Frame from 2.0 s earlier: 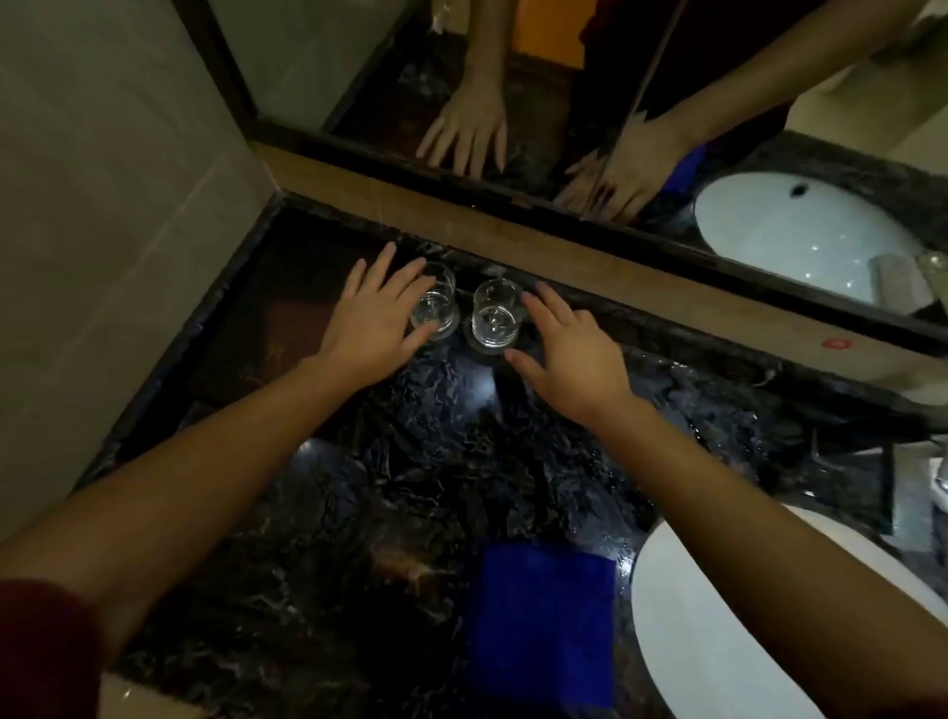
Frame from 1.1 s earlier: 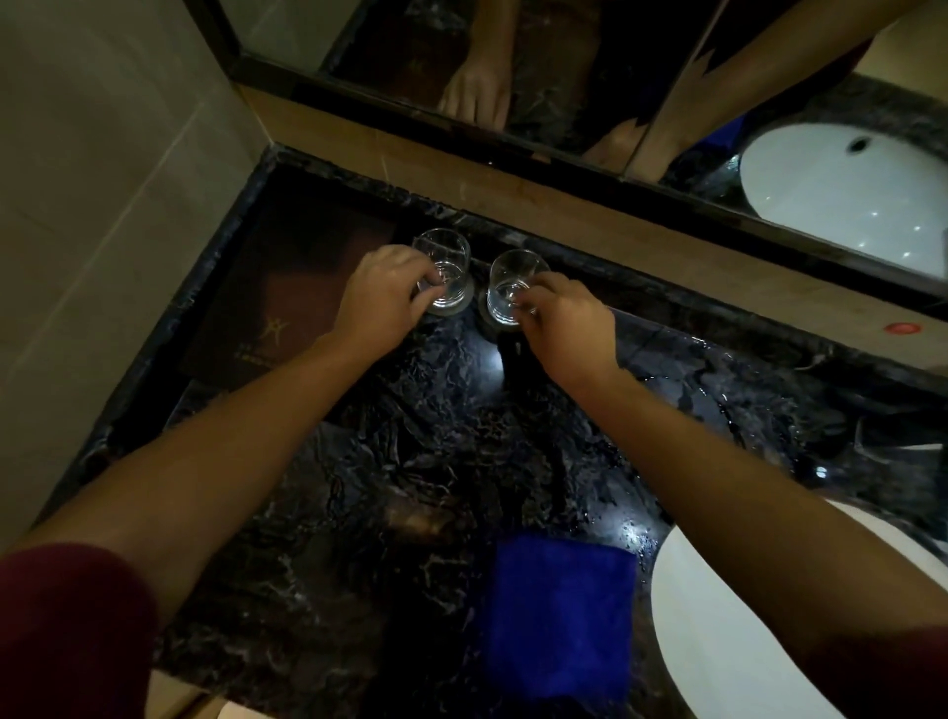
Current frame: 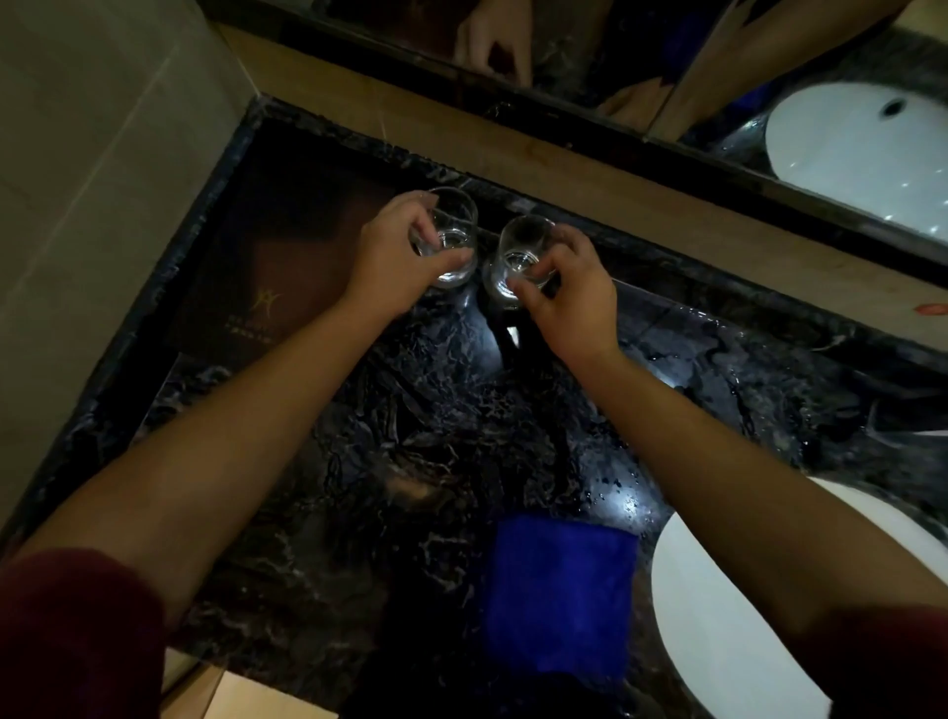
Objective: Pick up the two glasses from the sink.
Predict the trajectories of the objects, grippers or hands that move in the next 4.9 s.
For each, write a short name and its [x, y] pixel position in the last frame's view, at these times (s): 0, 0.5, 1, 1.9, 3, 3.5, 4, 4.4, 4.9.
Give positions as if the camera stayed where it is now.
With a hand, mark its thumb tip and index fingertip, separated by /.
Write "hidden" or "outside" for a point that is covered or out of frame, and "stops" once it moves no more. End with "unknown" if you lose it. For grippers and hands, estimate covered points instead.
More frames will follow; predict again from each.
clear drinking glass: [447, 236] [457, 264] [525, 379] outside outside outside outside stops
clear drinking glass: [523, 258] [587, 280] [671, 428] outside outside outside outside outside outside
left hand: [465, 256]/[435, 245] [475, 284]/[437, 211] [558, 419]/[517, 320] outside outside outside outside outside outside
right hand: [512, 283]/[538, 283] [563, 303]/[637, 222] [642, 454]/[695, 381] outside outside outside outside outside outside

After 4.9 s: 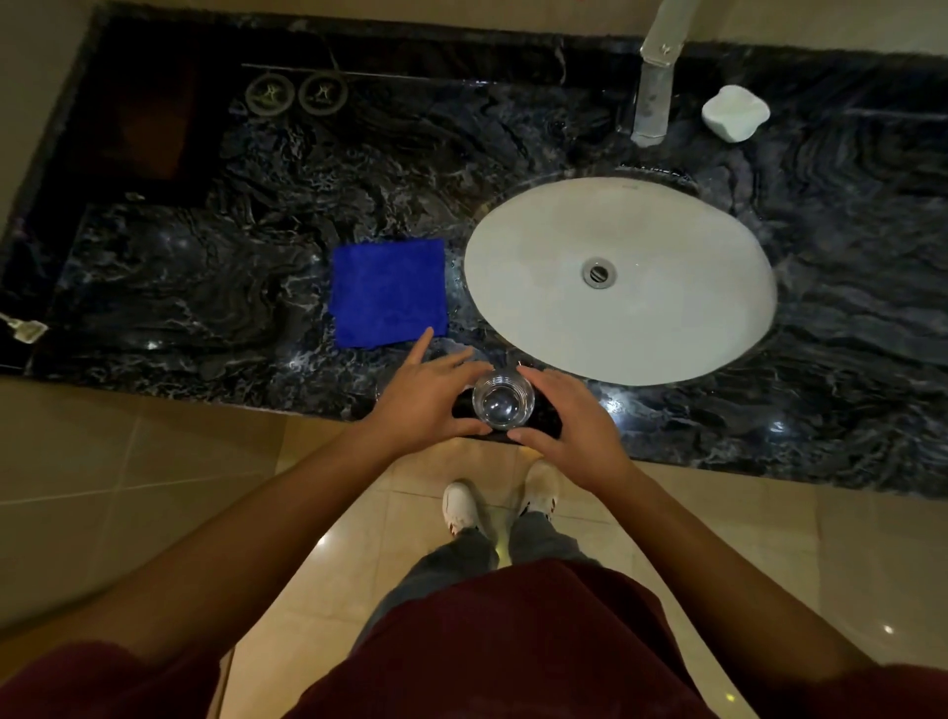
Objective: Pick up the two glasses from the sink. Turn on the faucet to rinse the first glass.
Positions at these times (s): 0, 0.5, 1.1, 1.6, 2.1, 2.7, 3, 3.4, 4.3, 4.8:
clear drinking glass: [504, 399] [534, 365] [652, 266] [637, 176] [631, 181] [611, 207] [610, 205] [613, 200] [621, 193] [621, 190]
left hand: [491, 427]/[490, 366] [521, 403]/[517, 328] [642, 312]/[610, 219] [629, 191]/[610, 141] [624, 172]/[606, 157] [596, 171]/[604, 185] [597, 166]/[601, 191] [597, 168]/[609, 188] [603, 157]/[622, 181] [608, 164]/[627, 189]
right hand: [510, 429]/[523, 367] [543, 402]/[558, 327] [675, 297]/[689, 220] [660, 182]/[677, 141] [651, 172]/[656, 152] [680, 115]/[703, 65] [637, 99]/[650, 49] [644, 63]/[647, 44] [657, 46]/[654, 15] [631, 194]/[638, 176]

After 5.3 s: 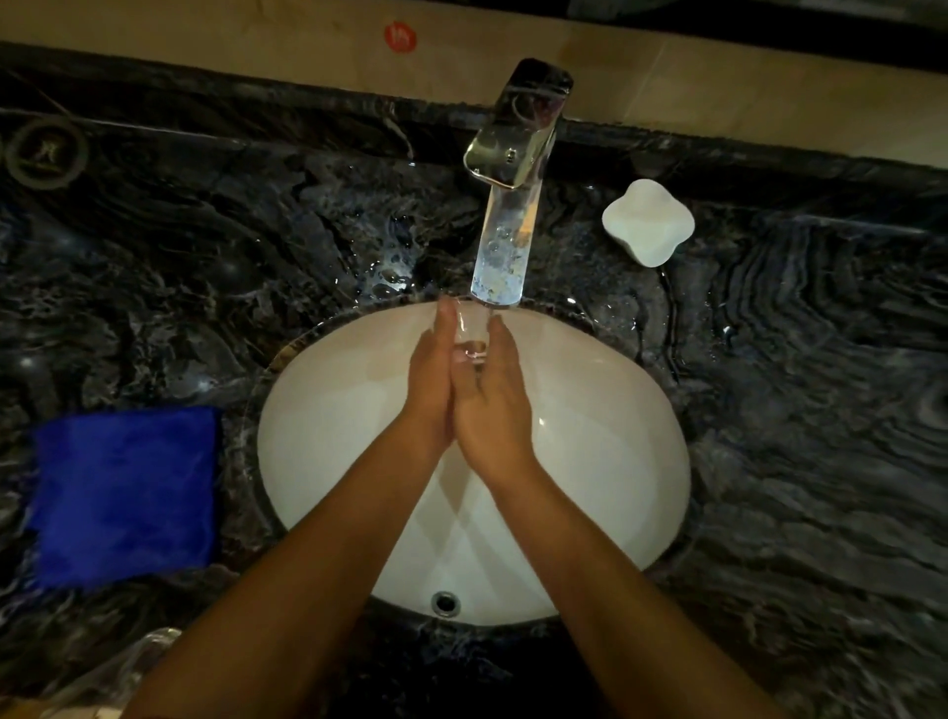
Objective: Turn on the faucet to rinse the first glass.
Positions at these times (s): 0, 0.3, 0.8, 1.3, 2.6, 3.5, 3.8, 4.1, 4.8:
clear drinking glass: [472, 340] [490, 372] [473, 359] [483, 370] [467, 359] [479, 366] [479, 359] [477, 361] [479, 374]
left hand: [451, 303]/[497, 325] [462, 329]/[504, 353] [442, 310]/[476, 332] [472, 321]/[471, 341] [429, 318]/[461, 331] [475, 332]/[507, 337] [478, 336]/[486, 327] [487, 338]/[484, 312] [475, 343]/[493, 337]
right hand: [459, 344]/[496, 312] [494, 310]/[473, 330] [458, 345]/[485, 306] [495, 334]/[481, 339] [458, 326]/[466, 319] [482, 305]/[472, 327] [463, 308]/[455, 321] [469, 304]/[477, 306] [484, 325]/[501, 286]

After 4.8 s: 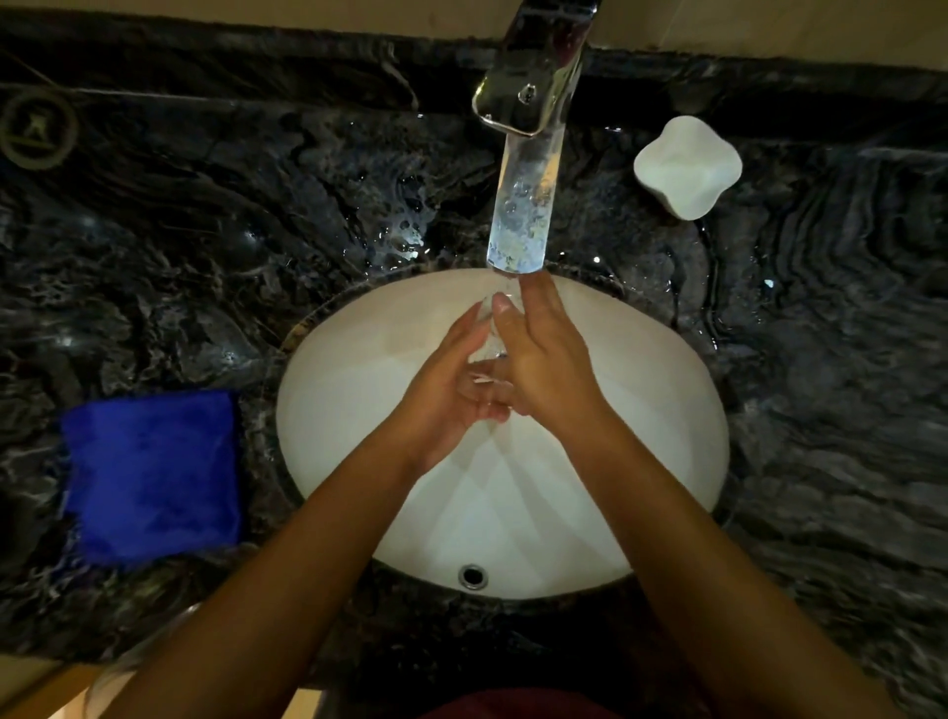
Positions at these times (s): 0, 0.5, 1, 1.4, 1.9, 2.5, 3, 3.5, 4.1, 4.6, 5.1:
clear drinking glass: [498, 347] [491, 337] [496, 344] [492, 340] [488, 332] [495, 333] [490, 315] [500, 335] [489, 320] [473, 309] [493, 325]
left hand: [493, 314]/[511, 305] [477, 304]/[494, 296] [477, 315]/[486, 295] [491, 324]/[473, 273] [490, 302]/[472, 280] [485, 295]/[489, 276] [456, 284]/[465, 259] [486, 276]/[501, 261] [506, 312]/[490, 279] [432, 276]/[459, 287] [460, 294]/[471, 304]
right hand: [501, 294]/[519, 249] [487, 299]/[508, 255] [499, 312]/[490, 271] [512, 278]/[505, 288] [489, 272]/[468, 304] [505, 284]/[502, 283] [495, 307]/[513, 275] [513, 276]/[467, 303] [497, 275]/[482, 318] [478, 275]/[483, 278] [495, 278]/[492, 295]

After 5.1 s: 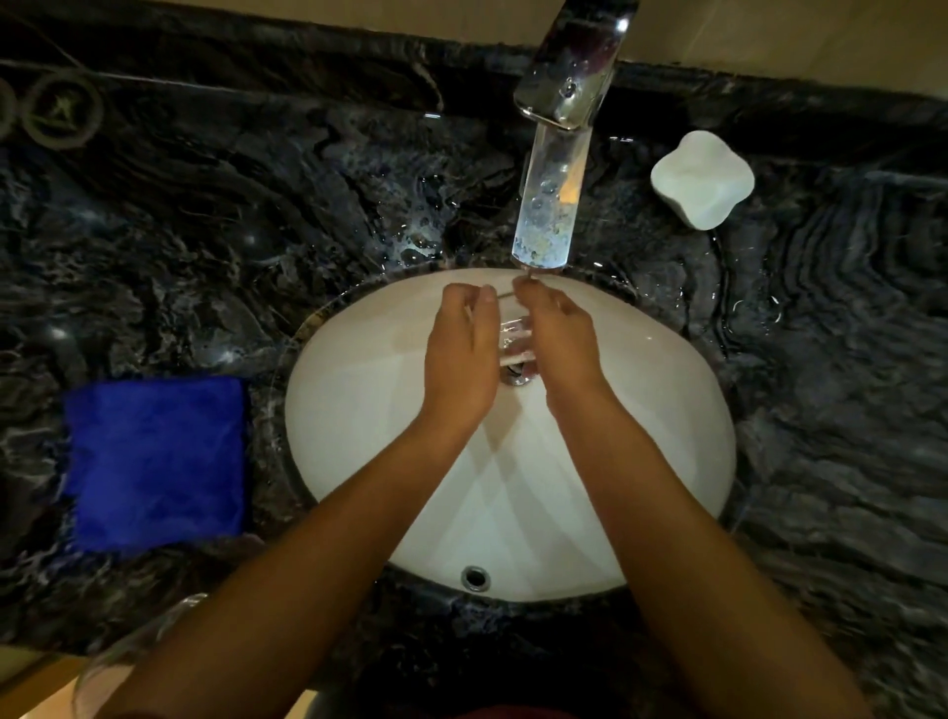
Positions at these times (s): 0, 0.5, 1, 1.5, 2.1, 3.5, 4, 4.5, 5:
clear drinking glass: [510, 325] [487, 323] [506, 313] [509, 326] [512, 330] [500, 345] [512, 309] [506, 315] [530, 310]
left hand: [480, 291]/[489, 303] [449, 301]/[488, 323] [472, 279]/[509, 302] [470, 293]/[488, 302] [490, 300]/[512, 319] [489, 299]/[497, 340] [500, 271]/[511, 274] [489, 279]/[524, 311] [507, 272]/[511, 276]
right hand: [515, 278]/[509, 296] [482, 325]/[521, 284] [504, 348]/[485, 320] [507, 303]/[488, 311] [499, 363]/[493, 357] [505, 397]/[478, 355] [501, 272]/[503, 282] [487, 300]/[484, 324] [522, 267]/[497, 282]

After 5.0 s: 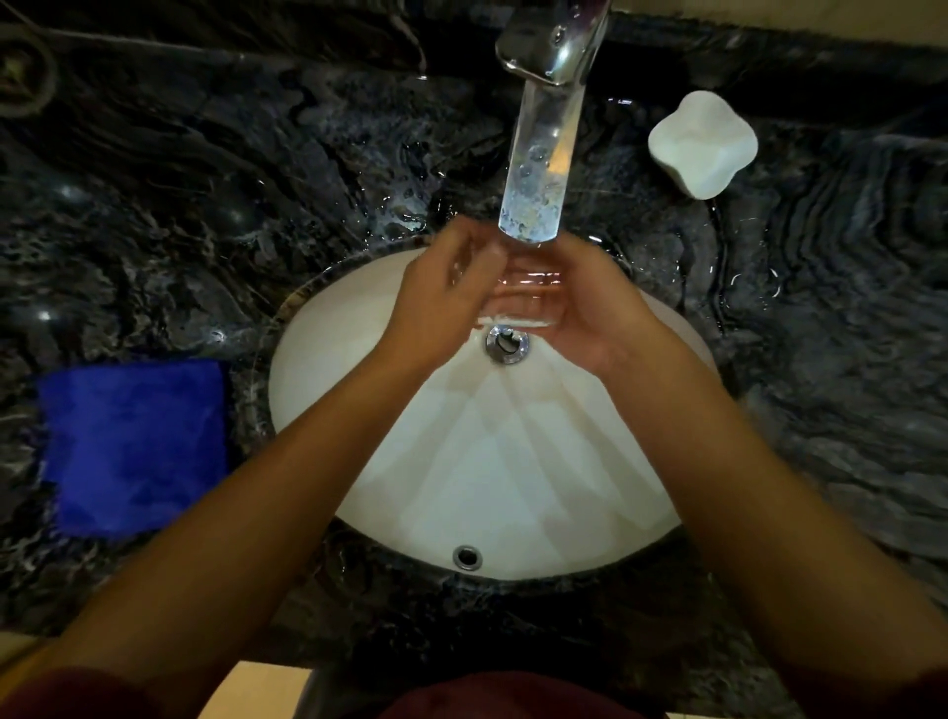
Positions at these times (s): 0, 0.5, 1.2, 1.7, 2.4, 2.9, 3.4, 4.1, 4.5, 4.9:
clear drinking glass: [518, 286] [473, 298] [493, 282] [493, 312] [502, 295] [530, 281] [523, 287] [505, 284] [476, 314] [465, 364]
left hand: [494, 246]/[498, 250] [446, 261]/[477, 295] [449, 221]/[478, 235] [461, 272]/[481, 293] [523, 280]/[519, 253] [532, 230]/[543, 227] [550, 244]/[536, 227] [469, 224]/[507, 256] [501, 353]/[473, 296] [445, 326]/[494, 384]
right hand: [510, 240]/[484, 256] [512, 273]/[515, 258] [475, 312]/[463, 313] [476, 284]/[499, 286] [523, 255]/[491, 279] [540, 242]/[495, 258] [542, 257]/[502, 278] [510, 247]/[521, 215] [479, 240]/[481, 285] [491, 296]/[461, 341]

